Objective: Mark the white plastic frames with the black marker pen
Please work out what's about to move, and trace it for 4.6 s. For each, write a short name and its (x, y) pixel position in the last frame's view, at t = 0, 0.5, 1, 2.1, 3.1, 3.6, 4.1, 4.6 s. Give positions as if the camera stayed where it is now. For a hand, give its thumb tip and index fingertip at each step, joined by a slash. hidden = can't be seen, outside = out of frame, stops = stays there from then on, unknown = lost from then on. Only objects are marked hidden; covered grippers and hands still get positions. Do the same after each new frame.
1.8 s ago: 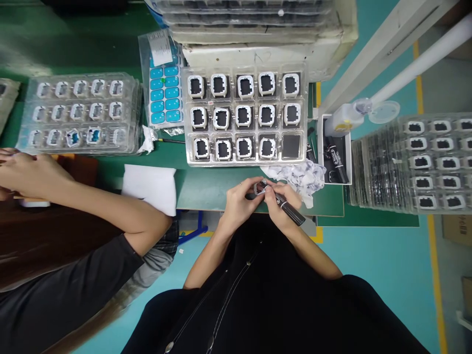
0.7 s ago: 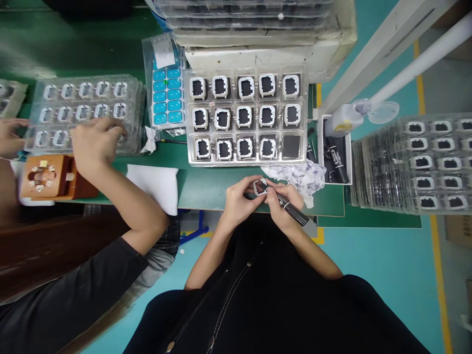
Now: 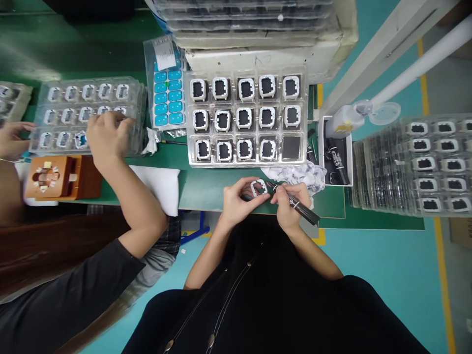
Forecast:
black marker pen: (299, 206) (295, 203) (293, 202) (296, 203) (294, 207) (288, 209) (288, 209) (285, 211)
white plastic frame: (259, 188) (293, 151) stops
white plastic frame: (201, 120) (201, 120) (199, 120) (203, 144) (253, 187) stops
left hand: (269, 196)/(260, 181) (300, 161)/(295, 142) (213, 116)/(203, 110) (221, 154)/(196, 132) (264, 195)/(254, 180) (261, 194)/(258, 181) stops
right hand: (279, 186)/(284, 193) (275, 184)/(279, 191) (273, 185)/(279, 190) (274, 185)/(281, 191) (270, 190)/(275, 195) (264, 192)/(267, 195) (265, 192)/(268, 194) (264, 192)/(263, 196)

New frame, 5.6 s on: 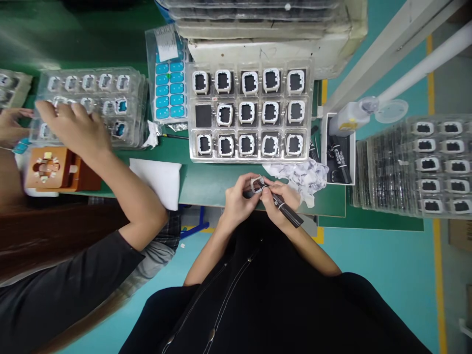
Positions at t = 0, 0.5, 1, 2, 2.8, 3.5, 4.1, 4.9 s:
black marker pen: (285, 208) (283, 208) (289, 209) (295, 205) (295, 204) (298, 205) (291, 202) (296, 204)
white plastic frame: (257, 184) (258, 184) (258, 185) (203, 138) (202, 125) (201, 115) stops
white plastic frame: (225, 114) (225, 114) (225, 114) (225, 114) (225, 113) (250, 179) (256, 181) (255, 183)
left hand: (263, 190)/(257, 178) (263, 190)/(258, 178) (269, 193)/(258, 178) (219, 149)/(200, 124) (230, 120)/(224, 105) (264, 190)/(251, 171) (265, 191)/(256, 174) (240, 189)/(250, 168)
right hand: (263, 189)/(264, 193) (262, 189)/(263, 192) (267, 190)/(270, 193) (277, 187)/(282, 191) (276, 187)/(280, 190) (277, 186)/(283, 190) (270, 185)/(275, 190) (276, 185)/(282, 190)

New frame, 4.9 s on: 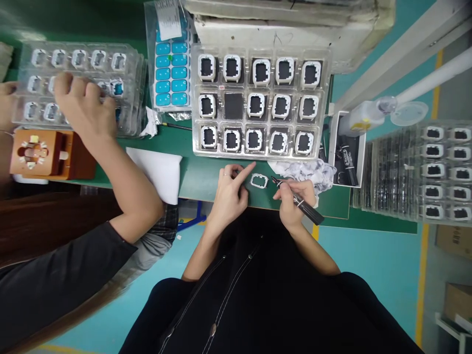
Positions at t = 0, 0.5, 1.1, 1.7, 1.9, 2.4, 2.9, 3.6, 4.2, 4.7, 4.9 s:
black marker pen: (302, 205) (302, 204) (292, 204) (291, 203) (291, 203) (295, 203) (293, 205) (290, 204) (299, 206) stops
white plastic frame: (259, 181) (261, 183) (262, 182) (262, 183) (262, 183) (263, 184) (263, 184) (263, 182) (263, 184) (236, 145) (231, 105)
left hand: (243, 186)/(255, 164) (264, 188)/(262, 176) (261, 188)/(263, 175) (262, 189)/(264, 176) (262, 189)/(265, 176) (262, 189)/(265, 176) (262, 189)/(265, 176) (263, 188)/(265, 175) (271, 193)/(264, 176) (242, 158)/(235, 131) (233, 119)/(237, 86)
right hand: (283, 184)/(288, 189) (283, 184)/(287, 188) (269, 185)/(274, 190) (269, 184)/(271, 189) (269, 185)/(271, 189) (271, 184)/(273, 188) (271, 184)/(271, 189) (268, 185)/(270, 190) (277, 186)/(281, 190) (278, 186)/(283, 191) (280, 185)/(285, 190)

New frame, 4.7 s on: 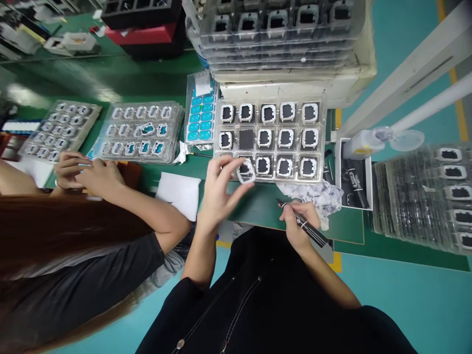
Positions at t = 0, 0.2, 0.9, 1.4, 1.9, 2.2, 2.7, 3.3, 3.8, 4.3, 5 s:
white plastic frame: (246, 171) (243, 140) stops
white plastic frame: (265, 138) (265, 138) (263, 138) (261, 184) (269, 204) stops
left hand: (251, 182)/(245, 160) (244, 150)/(247, 126) (264, 147)/(259, 134) (271, 198)/(253, 175) (275, 211)/(270, 196) (275, 210)/(273, 198) (274, 209)/(274, 198) (273, 208)/(274, 200) (274, 208)/(274, 199) (273, 208)/(274, 197) (279, 213)/(272, 197)
right hand: (285, 207)/(290, 211) (287, 206)/(292, 211) (286, 206)/(289, 211) (288, 205)/(292, 210) (280, 205)/(285, 209) (279, 205)/(281, 211) (279, 205)/(279, 210) (278, 205)/(279, 210) (278, 205)/(278, 211) (277, 206)/(278, 210) (283, 208)/(288, 211)

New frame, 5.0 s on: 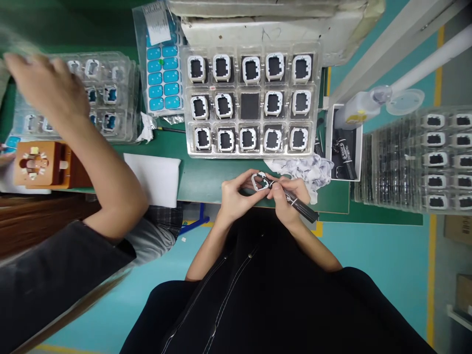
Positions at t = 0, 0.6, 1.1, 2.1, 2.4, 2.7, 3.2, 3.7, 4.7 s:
white plastic frame: (260, 181) (254, 179) (252, 104) stops
white plastic frame: (274, 102) (274, 102) (274, 102) (258, 182) stops
left hand: (269, 191)/(261, 174) (266, 188)/(255, 167) (263, 109)/(264, 87) (267, 192)/(261, 173) (263, 188)/(262, 174) (262, 188)/(262, 175) (261, 188)/(263, 175) (262, 187)/(265, 175) (266, 189)/(262, 174)
right hand: (273, 185)/(278, 188) (281, 180)/(286, 187) (278, 179)/(283, 185) (285, 181)/(288, 187) (269, 183)/(272, 188) (267, 183)/(268, 188) (267, 183)/(267, 187) (268, 181)/(268, 187) (269, 183)/(271, 189)

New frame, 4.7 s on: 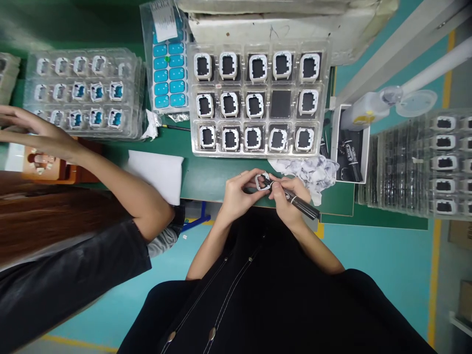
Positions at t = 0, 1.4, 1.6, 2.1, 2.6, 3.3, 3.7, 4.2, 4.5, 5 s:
black marker pen: (298, 202) (305, 203) (302, 197) (293, 194) (291, 194) (301, 203) (299, 203) (299, 203) (296, 206) (293, 206)
white plastic frame: (263, 181) (261, 185) (250, 175) (283, 103) (282, 104) stops
white plastic frame: (308, 101) (308, 101) (308, 101) (308, 101) (308, 104) (263, 181) stops
left hand: (269, 189)/(266, 174) (269, 196)/(262, 177) (259, 189)/(253, 163) (293, 112)/(292, 90) (304, 115)/(310, 97) (271, 188)/(267, 171) (268, 188)/(269, 175) stops
right hand: (273, 184)/(274, 190) (281, 183)/(286, 188) (280, 178)/(284, 184) (274, 179)/(276, 179) (273, 180)/(275, 179) (276, 184)/(283, 186) (274, 184)/(279, 189) (275, 182)/(278, 188) (273, 184)/(275, 190) (271, 185)/(272, 190)

